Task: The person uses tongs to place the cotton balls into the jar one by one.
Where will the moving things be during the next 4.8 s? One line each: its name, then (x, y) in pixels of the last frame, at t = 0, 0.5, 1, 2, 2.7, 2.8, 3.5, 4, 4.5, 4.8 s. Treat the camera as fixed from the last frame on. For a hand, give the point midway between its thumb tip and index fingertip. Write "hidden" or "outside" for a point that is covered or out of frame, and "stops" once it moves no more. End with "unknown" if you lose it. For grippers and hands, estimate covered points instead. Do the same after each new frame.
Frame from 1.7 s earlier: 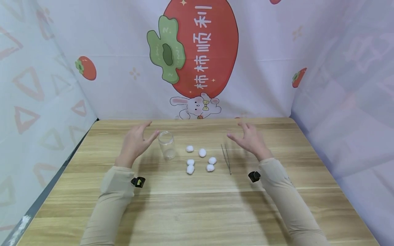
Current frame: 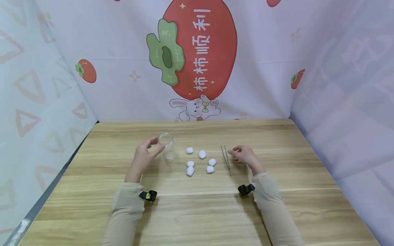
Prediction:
right hand: (231, 152) (229, 155) (227, 158) (226, 162) (226, 163) (226, 162) (227, 158) stops

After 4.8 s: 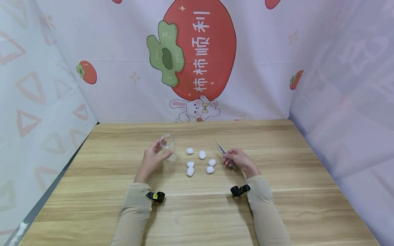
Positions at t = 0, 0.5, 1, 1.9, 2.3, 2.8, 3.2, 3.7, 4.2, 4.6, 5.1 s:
metal tweezers: (226, 155) (223, 153) (219, 154) (211, 158) (208, 158) (207, 157) (205, 156) (203, 156) (203, 155) (204, 155) (207, 153)
right hand: (225, 157) (223, 156) (219, 158) (210, 160) (207, 161) (206, 161) (204, 160) (201, 159) (202, 159) (203, 158) (207, 156)

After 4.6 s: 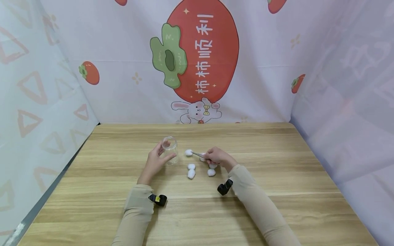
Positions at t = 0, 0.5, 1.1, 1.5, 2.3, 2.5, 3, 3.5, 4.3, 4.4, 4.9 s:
metal tweezers: (205, 157) (209, 155) (210, 153) (209, 151) (206, 146) (203, 146) (197, 147) (194, 149) (192, 148) (192, 148) (196, 149)
white cotton ball: (188, 152) (193, 148) (193, 144) (191, 142) (186, 138) (184, 138) (177, 140) (175, 141) (174, 162) stops
right hand: (204, 160) (209, 158) (211, 155) (209, 153) (206, 149) (203, 149) (197, 151) (194, 152) (193, 152) (193, 152) (197, 154)

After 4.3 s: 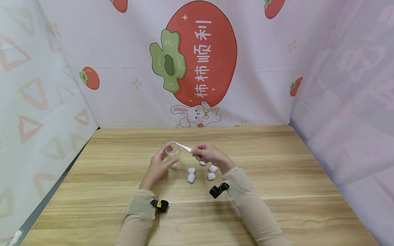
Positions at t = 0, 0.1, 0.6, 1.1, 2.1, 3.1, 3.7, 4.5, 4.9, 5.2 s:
metal tweezers: (192, 151) (192, 151) (196, 152) (204, 155) (218, 155) (222, 161) stops
right hand: (193, 155) (193, 155) (196, 157) (205, 160) (219, 159) (223, 164) stops

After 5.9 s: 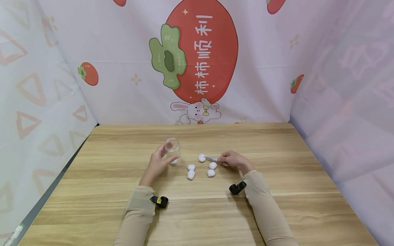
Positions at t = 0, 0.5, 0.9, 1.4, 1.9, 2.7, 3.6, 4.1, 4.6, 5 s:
metal tweezers: (219, 161) (219, 160) (219, 159) (219, 157) (220, 156) (221, 153) (211, 152) (205, 152) (200, 150) (197, 149)
white cotton ball: (202, 158) (201, 157) (201, 155) (202, 152) (202, 149) (203, 146) (192, 145) (186, 144) (181, 143) (178, 142)
right hand: (220, 162) (219, 162) (219, 161) (220, 160) (221, 158) (222, 156) (212, 156) (206, 155) (201, 154) (198, 152)

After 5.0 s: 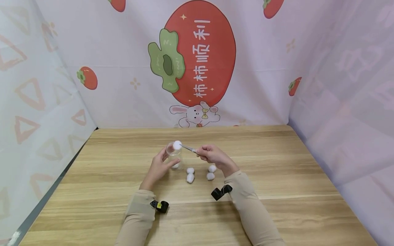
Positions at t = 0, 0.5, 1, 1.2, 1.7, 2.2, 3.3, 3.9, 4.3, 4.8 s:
metal tweezers: (196, 152) (195, 152) (195, 151) (195, 151) (197, 151) (200, 153) (206, 160) (209, 163) (210, 166) (210, 170)
white cotton ball: (177, 145) (175, 146) (179, 161) (180, 161) (180, 162) (180, 162) (180, 162) (180, 162) hidden hidden
right hand: (197, 155) (195, 155) (195, 155) (195, 155) (198, 155) (201, 157) (206, 163) (209, 167) (210, 169) (211, 174)

